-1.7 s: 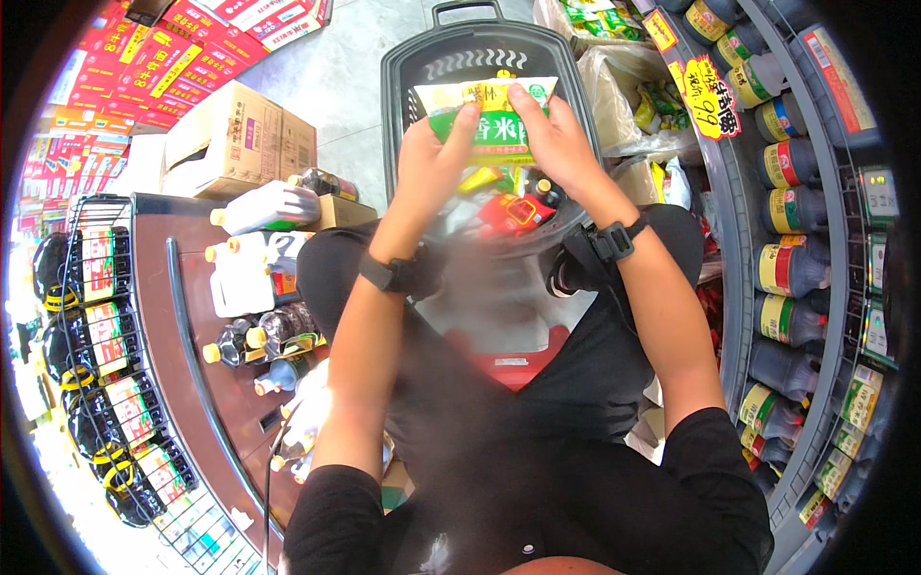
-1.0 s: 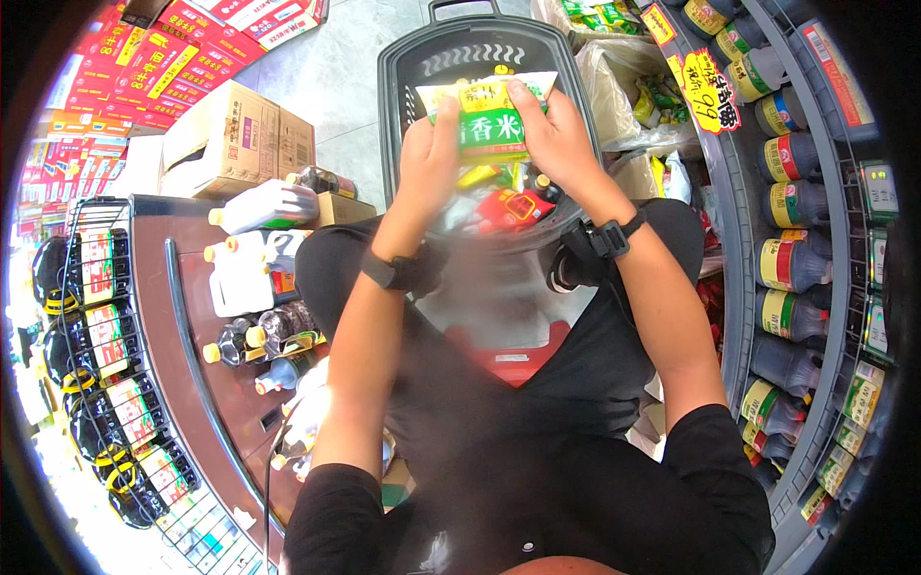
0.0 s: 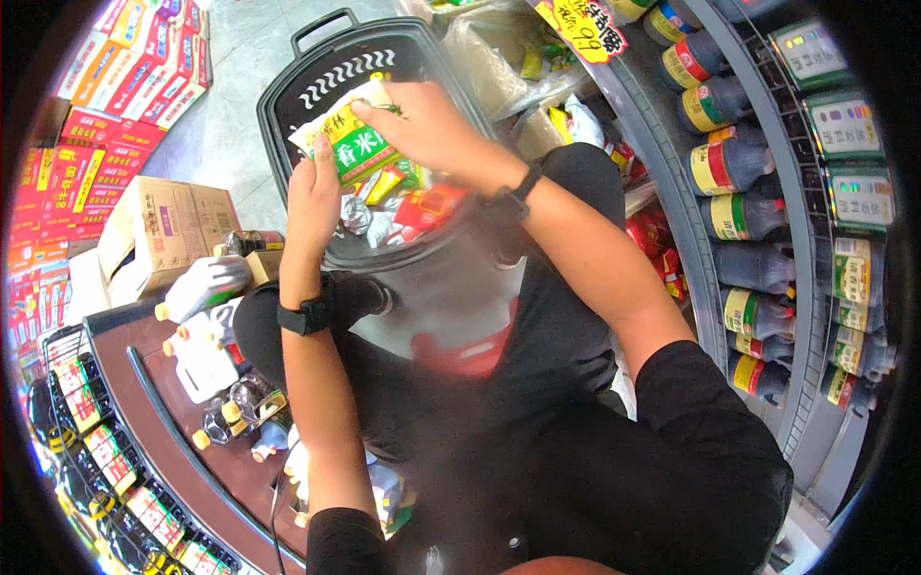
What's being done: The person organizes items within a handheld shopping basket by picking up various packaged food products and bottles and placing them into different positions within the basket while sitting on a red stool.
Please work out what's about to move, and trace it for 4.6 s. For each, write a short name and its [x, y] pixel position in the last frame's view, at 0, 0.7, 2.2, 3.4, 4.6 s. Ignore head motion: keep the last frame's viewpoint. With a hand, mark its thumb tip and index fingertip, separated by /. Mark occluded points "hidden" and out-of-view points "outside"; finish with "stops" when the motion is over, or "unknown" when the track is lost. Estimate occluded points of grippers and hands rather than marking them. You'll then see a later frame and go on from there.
green and white rice vinegar pouch: [350, 134] [531, 48] hidden hidden hidden
red sauce pouch with yellow-framed label: hidden [364, 143] [337, 163] [289, 149] [297, 137]
left hand: [318, 136]/[337, 158] [369, 162]/[369, 156] [383, 174]/[372, 188] [296, 128]/[299, 116] [314, 139]/[308, 117]
right hand: [357, 106]/[366, 109] [532, 33]/[548, 17] [357, 150]/[360, 144] [374, 55]/[352, 68] [348, 113]/[342, 104]

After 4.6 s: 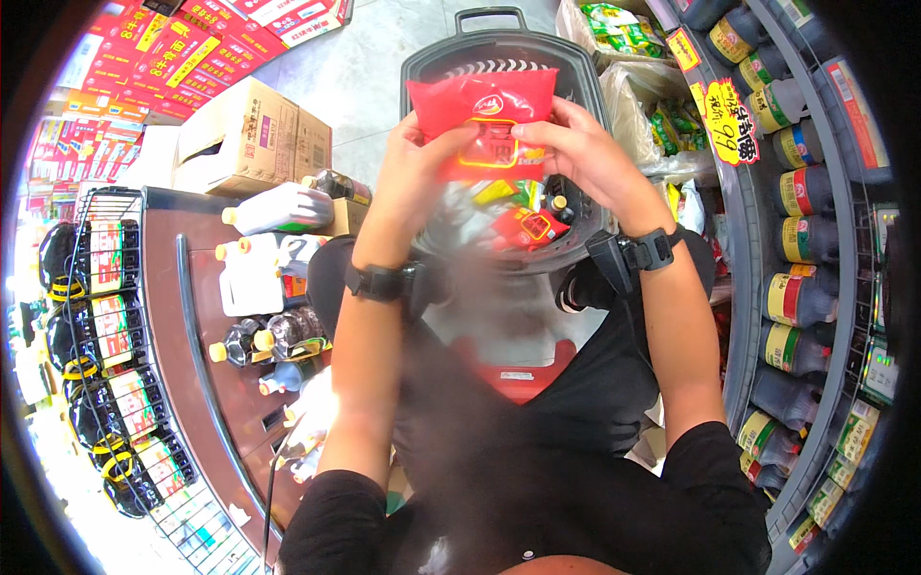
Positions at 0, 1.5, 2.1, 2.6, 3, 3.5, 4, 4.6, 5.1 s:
red sauce pouch with yellow-framed label: [485, 125] [498, 132] [509, 133] [608, 139] [760, 346] hidden hidden hidden hidden
red sauce pouch with yellow-framed label: [495, 191] [495, 191] [495, 191] [495, 191] [495, 191] [495, 191] [472, 167] [477, 152] [476, 127]
left hand: [470, 126]/[468, 102] [477, 112]/[482, 109] [456, 113]/[474, 120] [498, 125]/[513, 127] [492, 148]/[504, 140] [490, 191]/[499, 172] [460, 229]/[486, 227] [455, 136]/[456, 129] [446, 104]/[477, 101]
right hand: [517, 119]/[506, 105] [531, 95]/[512, 113] [522, 99]/[516, 106] [584, 97]/[576, 76] [749, 312]/[760, 286] [708, 260]/[711, 253] [494, 154]/[495, 144] [499, 125]/[508, 122] [468, 182]/[473, 174]

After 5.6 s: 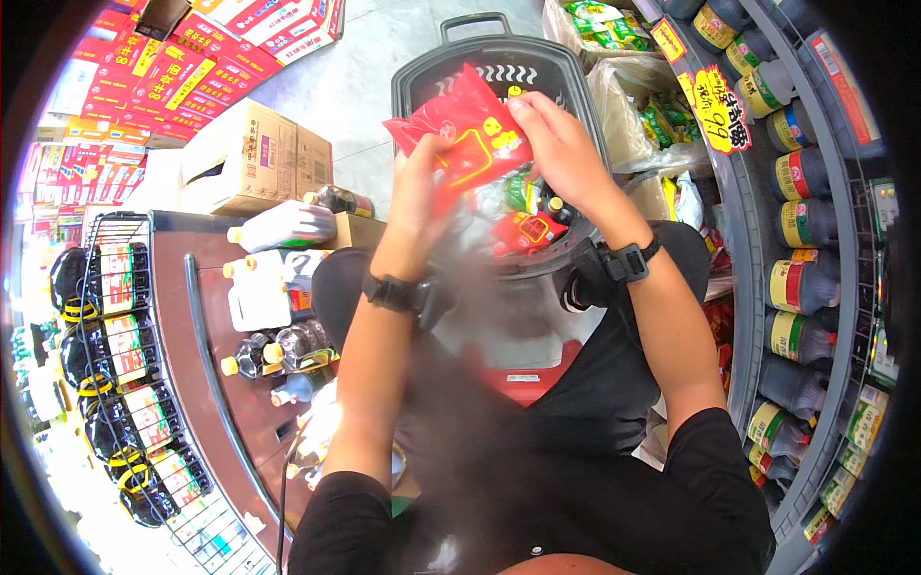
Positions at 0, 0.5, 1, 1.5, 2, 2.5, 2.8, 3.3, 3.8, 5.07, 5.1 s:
red sauce pouch with yellow-framed label: [463, 139] [480, 148] [475, 154] [480, 155] [471, 149] [465, 156] [467, 155] [489, 137] [506, 156] [698, 380] [698, 377]
left hand: [446, 133]/[453, 128] [456, 119]/[474, 116] [435, 121]/[464, 129] [440, 118]/[468, 120] [422, 115]/[436, 95] [419, 119]/[432, 98] [422, 112]/[447, 98] [483, 204]/[427, 82] [479, 171]/[466, 98] [679, 369]/[706, 340] [682, 364]/[712, 332]
right hand: [515, 103]/[510, 112] [520, 101]/[511, 101] [509, 105]/[488, 114] [510, 111]/[504, 98] [497, 116]/[514, 69] [509, 204]/[496, 103] [520, 168]/[508, 120] [537, 119]/[521, 106] [564, 161]/[550, 132] [703, 403]/[702, 392] [708, 396]/[706, 383]

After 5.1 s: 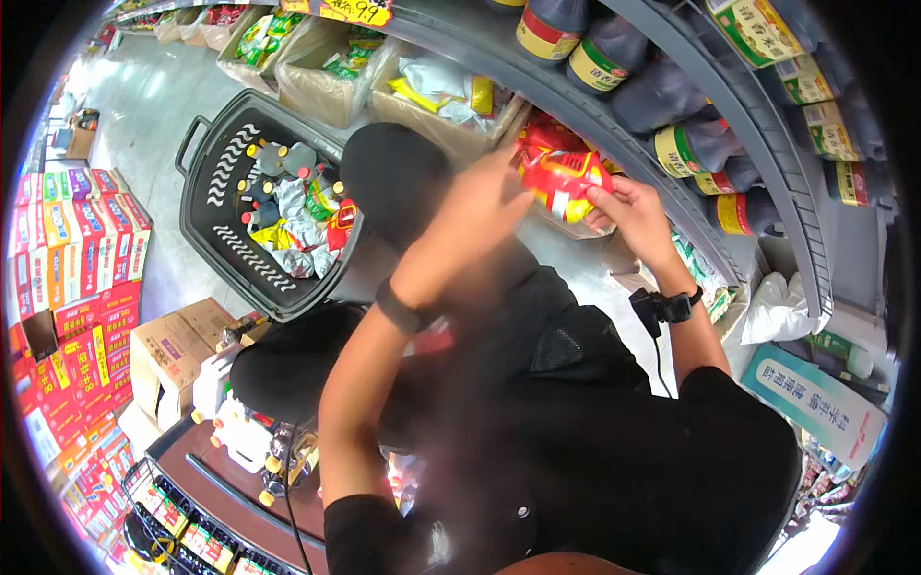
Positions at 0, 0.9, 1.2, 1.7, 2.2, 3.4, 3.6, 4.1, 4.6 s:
red and white soy sauce pouch: [292, 198] [292, 198] [313, 197] [254, 223] [244, 223] [236, 234] stops
left hand: [521, 194]/[517, 143] [315, 257]/[315, 240] [322, 251]/[329, 238] [234, 238]/[225, 225] [259, 227]/[248, 210] [243, 225]/[245, 202] [246, 223]/[247, 203] [236, 225]/[247, 205] [241, 225]/[252, 211]
right hand: [592, 191]/[584, 182] [287, 189]/[288, 178] [310, 172]/[312, 164] [253, 198]/[266, 186] [224, 171]/[228, 167] [226, 199]/[234, 191] [226, 200]/[233, 192] [224, 200]/[246, 196] [231, 198]/[249, 196]

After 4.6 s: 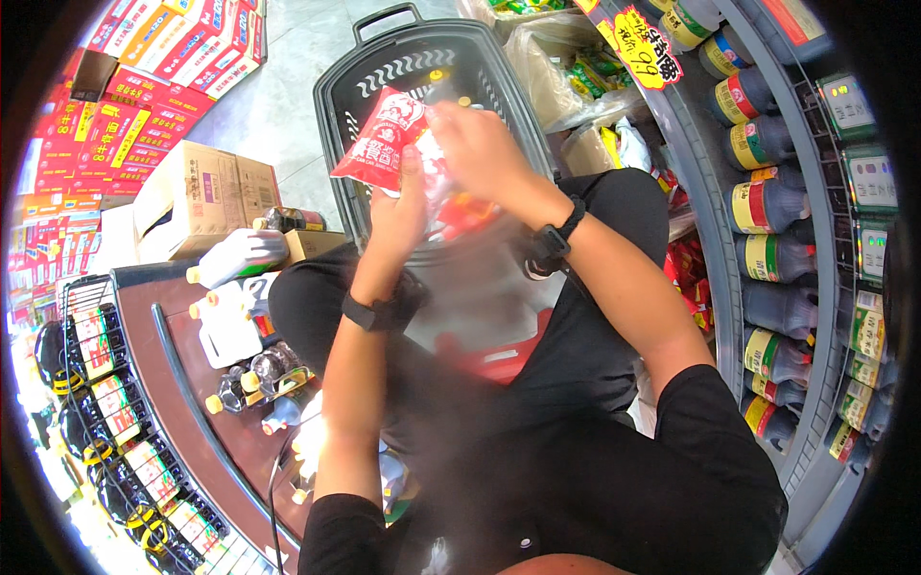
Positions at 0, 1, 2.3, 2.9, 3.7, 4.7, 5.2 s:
dark sauce bottle with gold cap: [485, 184] [485, 184] [485, 184] [485, 184] [482, 184] [563, 110] [750, 137]
left hand: [409, 144]/[419, 137] [396, 135]/[428, 125] [461, 213]/[457, 197] [443, 228]/[439, 208] [435, 224]/[438, 202] [509, 164]/[500, 109] [682, 154]/[712, 100]
right hand: [430, 112]/[436, 123] [424, 165]/[416, 106] [376, 429]/[372, 358] [420, 417]/[414, 344] [475, 203]/[481, 188] [540, 161]/[536, 126] [718, 165]/[739, 139]

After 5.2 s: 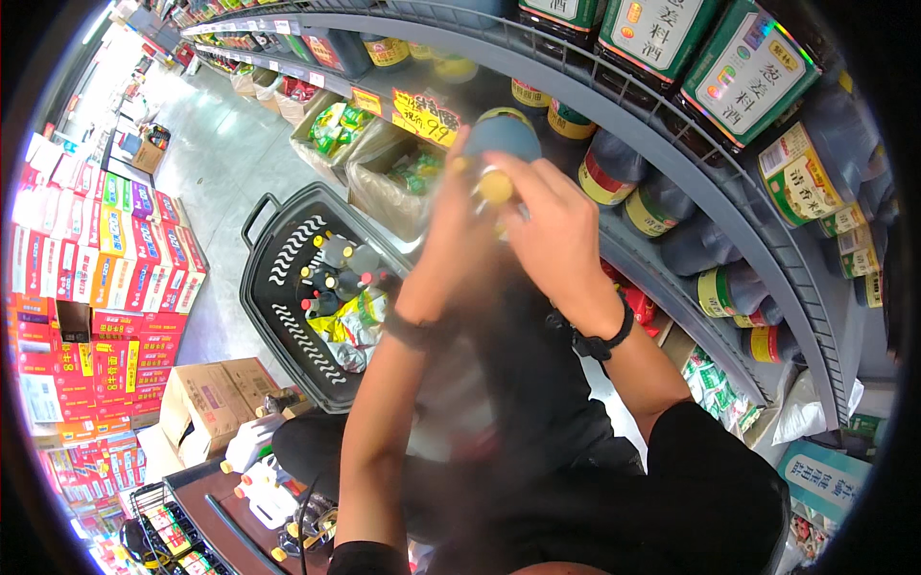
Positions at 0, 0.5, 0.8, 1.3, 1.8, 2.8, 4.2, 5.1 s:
dark sauce bottle with gold cap: [502, 147] [533, 119] [533, 119] [525, 113] stops
dark sauce bottle with red cap: [367, 266] [367, 266] [367, 266] [367, 266] [372, 267] [383, 269] [317, 189] [453, 94]
left hand: [495, 197]/[479, 130] [520, 143]/[514, 98] [524, 134]/[510, 96] [509, 150]/[505, 104] [378, 327]/[381, 309] [356, 355]/[353, 339] [366, 204]/[320, 187] [476, 128]/[436, 91]
right hand: [501, 196]/[493, 161] [527, 144]/[552, 97] [523, 140]/[556, 87] [528, 158]/[561, 108] [411, 216]/[396, 210] [382, 274]/[382, 269] [314, 226]/[323, 141] [389, 146]/[438, 65]

